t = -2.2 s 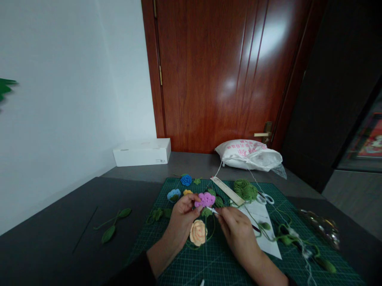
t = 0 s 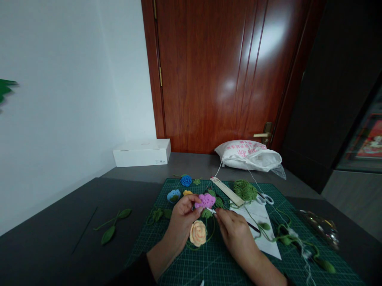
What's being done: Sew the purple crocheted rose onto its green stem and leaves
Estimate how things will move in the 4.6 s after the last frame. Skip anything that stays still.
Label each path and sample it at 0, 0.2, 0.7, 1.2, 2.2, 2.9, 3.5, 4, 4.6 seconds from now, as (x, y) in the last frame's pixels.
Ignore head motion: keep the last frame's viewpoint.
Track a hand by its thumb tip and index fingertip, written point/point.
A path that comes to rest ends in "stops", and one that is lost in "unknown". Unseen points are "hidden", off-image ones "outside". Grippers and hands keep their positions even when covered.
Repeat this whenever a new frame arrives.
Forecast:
small glue tube with white nozzle: (215, 213) (215, 213) (216, 212) (215, 213) (229, 206) (225, 207) stops
right hand: (220, 216)/(214, 219) (220, 216)/(214, 218) (219, 217)/(213, 219) (218, 216)/(214, 220) (227, 209)/(222, 208) (221, 206)/(214, 210) (219, 208)/(218, 218) (221, 205)/(217, 215) (221, 204)/(218, 207)

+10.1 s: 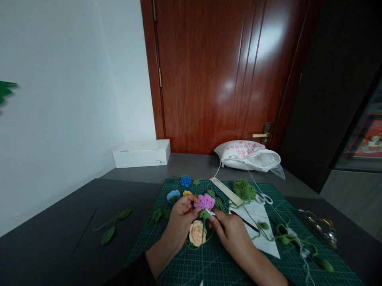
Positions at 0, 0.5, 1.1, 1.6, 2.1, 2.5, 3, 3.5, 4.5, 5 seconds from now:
small glue tube with white nozzle: (214, 214) (214, 215) (214, 213) (225, 204) (227, 207) (238, 207) (249, 216) stops
left hand: (203, 210)/(198, 204) (203, 210)/(198, 205) (203, 208)/(197, 203) (202, 210)/(196, 202) (200, 209)/(196, 202) (202, 211)/(197, 202) (205, 211)/(201, 202) (208, 217)/(204, 205) (209, 220)/(204, 210) (209, 218)/(204, 212)
right hand: (211, 216)/(211, 226) (211, 211)/(213, 225) (215, 208)/(215, 223) (222, 203)/(220, 209) (225, 205)/(221, 204) (238, 206)/(236, 204) (213, 221)/(214, 212) (217, 218)/(216, 220) (216, 216)/(219, 220) (215, 217)/(217, 216)

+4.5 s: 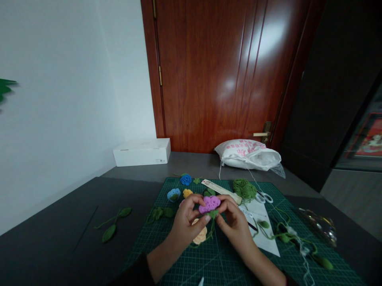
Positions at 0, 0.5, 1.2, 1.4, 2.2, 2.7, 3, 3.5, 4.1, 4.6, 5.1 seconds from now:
purple crocheted rose with green calyx and wire stem: (210, 205) (209, 206) (209, 207) (209, 208) (209, 211) (209, 211) (208, 211) (208, 211) (203, 203) (199, 199) (202, 205)
sewing needle with green yarn: hidden hidden hidden hidden hidden hidden hidden hidden hidden (209, 213) (221, 208)
left hand: (209, 218)/(204, 208) (209, 216)/(204, 210) (209, 213)/(201, 211) (209, 214)/(201, 212) (211, 214)/(204, 213) (212, 215)/(204, 214) (212, 215)/(206, 215) (213, 219)/(208, 212) (204, 207)/(199, 202) (202, 206)/(197, 201) (207, 215)/(205, 204)
right hand: (216, 214)/(219, 218) (215, 215)/(218, 214) (214, 212)/(218, 218) (214, 212)/(219, 213) (214, 211)/(211, 213) (213, 211)/(210, 212) (213, 210)/(211, 214) (212, 211)/(209, 211) (206, 223)/(206, 224) (210, 215)/(211, 220) (220, 206)/(228, 216)

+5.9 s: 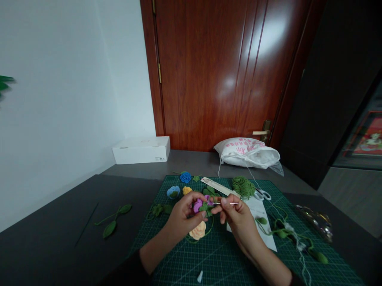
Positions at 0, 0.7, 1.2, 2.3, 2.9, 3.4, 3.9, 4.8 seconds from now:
purple crocheted rose with green calyx and wire stem: (204, 204) (206, 220) (209, 230) (210, 230) (210, 229) (210, 217) (210, 217) (209, 241)
sewing needle with green yarn: (226, 203) (231, 199) (230, 199) (231, 200) (229, 201) (229, 200) (227, 201) (221, 210)
left hand: (208, 214)/(206, 203) (209, 232)/(214, 205) (213, 239)/(214, 206) (213, 239)/(214, 205) (213, 236)/(214, 206) (215, 230)/(211, 213) (214, 228)/(210, 206) (217, 233)/(216, 214)
right hand: (221, 199)/(224, 208) (227, 195)/(226, 203) (228, 194)/(228, 202) (227, 197)/(231, 205) (229, 195)/(230, 203) (231, 193)/(232, 200) (229, 194)/(228, 202) (221, 201)/(219, 210)

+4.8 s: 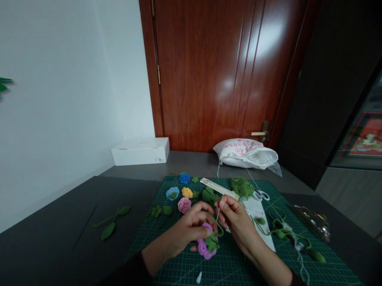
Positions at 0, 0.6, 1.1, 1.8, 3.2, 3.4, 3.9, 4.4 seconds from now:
purple crocheted rose with green calyx and wire stem: (207, 241) (203, 237) (203, 237) (196, 216) (205, 209) (203, 209) stops
sewing needle with green yarn: (219, 210) (218, 209) (228, 197) (212, 201) (216, 201) (215, 200) (217, 207) (227, 198)
left hand: (215, 233)/(214, 215) (212, 216)/(209, 221) (212, 217)/(208, 221) (198, 203)/(198, 206) (207, 219)/(210, 209) (204, 218)/(209, 211) (205, 216)/(203, 205) (202, 218)/(204, 210)
right hand: (219, 201)/(218, 210) (217, 203)/(218, 211) (226, 194)/(221, 209) (209, 210)/(205, 208) (211, 206)/(212, 213) (209, 209)/(209, 214) (212, 209)/(217, 211) (222, 200)/(225, 207)

